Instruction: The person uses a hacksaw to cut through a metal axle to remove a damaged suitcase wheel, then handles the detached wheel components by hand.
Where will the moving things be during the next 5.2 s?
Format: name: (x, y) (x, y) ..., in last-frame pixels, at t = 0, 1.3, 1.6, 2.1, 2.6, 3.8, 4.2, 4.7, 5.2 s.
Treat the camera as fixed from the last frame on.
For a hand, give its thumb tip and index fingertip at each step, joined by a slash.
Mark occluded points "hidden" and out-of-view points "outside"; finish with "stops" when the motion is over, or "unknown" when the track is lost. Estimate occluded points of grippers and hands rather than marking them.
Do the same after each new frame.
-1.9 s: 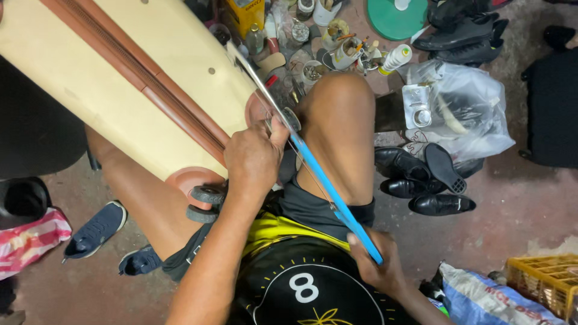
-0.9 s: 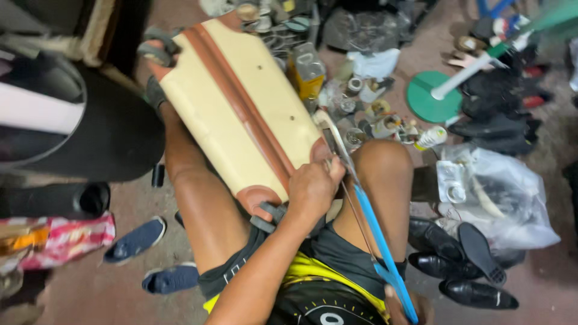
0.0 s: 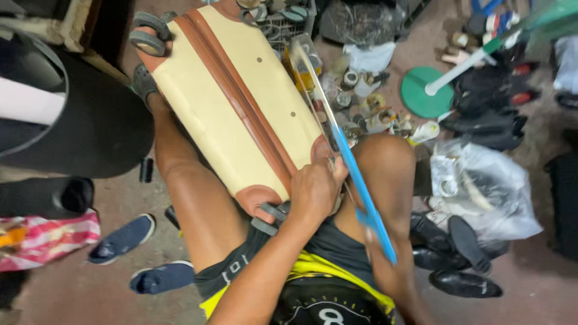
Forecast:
blue-handled hacksaw: (344, 152) (351, 128) (367, 171) (371, 168) (371, 164) (350, 133) (339, 102) (357, 164) (366, 155)
cream suitcase with brown trim: (235, 101) (242, 106) (234, 101) (239, 100) (235, 97) (231, 106) (227, 92) (235, 97) (232, 100)
worn suitcase wheel: hidden hidden hidden hidden (346, 127) hidden (342, 141) (345, 136) (348, 138)
left hand: (343, 149)/(326, 140) (342, 139)/(325, 131) (339, 142)/(325, 137) (344, 144)/(328, 136) (345, 139)/(331, 149) (347, 140)/(334, 155) (343, 144)/(327, 158) (343, 137)/(330, 151) (344, 136)/(333, 149)
right hand: (369, 229)/(369, 236) (374, 214)/(372, 226) (392, 252)/(389, 256) (394, 241)/(395, 252) (398, 257)/(403, 255) (372, 221)/(371, 230) (362, 203)/(361, 210) (379, 246)/(383, 262) (384, 235)/(383, 241)

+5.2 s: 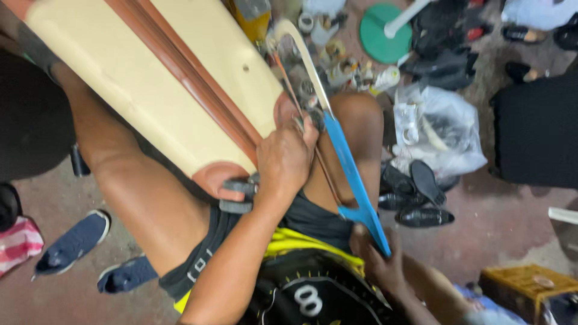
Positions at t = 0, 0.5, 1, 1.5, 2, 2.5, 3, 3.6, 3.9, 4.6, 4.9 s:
blue-handled hacksaw: (332, 135) (328, 130) (328, 132) (332, 136) (334, 141) (335, 142) (338, 159) (321, 130) (313, 103) (327, 143) (300, 86)
cream suitcase with brown trim: (172, 81) (173, 81) (168, 75) (183, 72) (173, 76) (172, 73) (175, 75) (170, 73) (170, 64) stops
worn suitcase wheel: (313, 119) (310, 117) (310, 112) (313, 105) (309, 107) (310, 107) (311, 110) (308, 117) (307, 118) (306, 114) (302, 125)
left hand: (309, 117)/(297, 131) (306, 116)/(294, 132) (305, 112)/(293, 128) (307, 107)/(295, 123) (303, 108)/(292, 125) (304, 108)/(292, 122) (302, 113)/(290, 131) (303, 110)/(289, 129) (305, 110)/(292, 127) (304, 110)/(292, 118) (301, 112)/(285, 116)
right hand: (355, 216)/(354, 222) (347, 211)/(347, 220) (348, 213)/(348, 228) (351, 222)/(352, 228) (357, 230)/(355, 233) (357, 234)/(359, 236) (356, 241)/(359, 241) (339, 214)/(339, 221) (333, 198)/(331, 206) (346, 222)/(345, 233) (328, 184)/(325, 194)

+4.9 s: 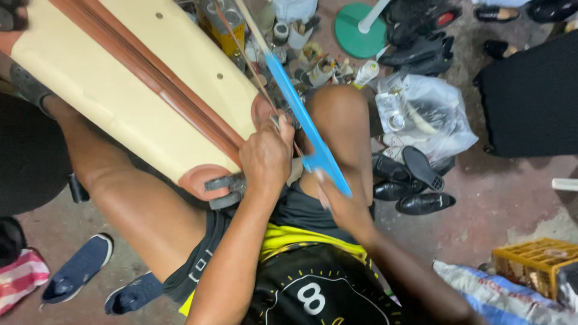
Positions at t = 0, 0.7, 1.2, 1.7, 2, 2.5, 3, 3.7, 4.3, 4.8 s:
blue-handled hacksaw: (282, 81) (309, 144) (305, 130) (303, 123) (268, 64) (267, 61) (272, 59) (298, 47) (372, 171) (351, 164)
cream suitcase with brown trim: (149, 83) (148, 75) (150, 69) (157, 52) (148, 54) (149, 43) (152, 41) (173, 50) (245, 48) (245, 48)
worn suitcase wheel: (289, 119) (282, 108) (282, 104) (287, 102) hidden hidden hidden (296, 112) (309, 110) (309, 110)
left hand: (285, 107)/(272, 113) (279, 106)/(270, 125) (281, 107)/(271, 126) (281, 107)/(271, 123) (279, 103)/(268, 120) (278, 102)/(265, 122) (279, 100)/(266, 120) (276, 111)/(274, 120) (255, 103)/(252, 110) (284, 130)/(273, 94)
right hand: (322, 174)/(321, 185) (338, 218)/(341, 236) (337, 223)/(339, 238) (331, 213)/(332, 231) (306, 164)/(307, 183) (303, 162)/(304, 178) (306, 160)/(308, 178) (325, 149)/(319, 158) (378, 198)/(379, 209) (356, 207)/(363, 200)

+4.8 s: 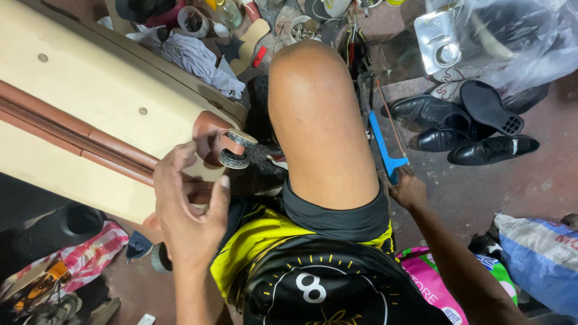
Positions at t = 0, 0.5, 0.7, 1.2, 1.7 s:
blue-handled hacksaw: (377, 126) (396, 169) stops
cream suitcase with brown trim: (95, 126) (84, 167) (95, 155) (106, 139) (94, 151)
worn suitcase wheel: (237, 150) (238, 173) (241, 170) (246, 164) (232, 171)
left hand: (221, 178)/(190, 144) (241, 197)/(235, 142) (244, 196)/(239, 142) (251, 187)/(240, 137) (232, 180)/(213, 170)
right hand: (385, 178)/(396, 168) (258, 211)/(269, 142) (249, 194)/(251, 145) (252, 190)/(252, 142) (242, 179)/(232, 153)

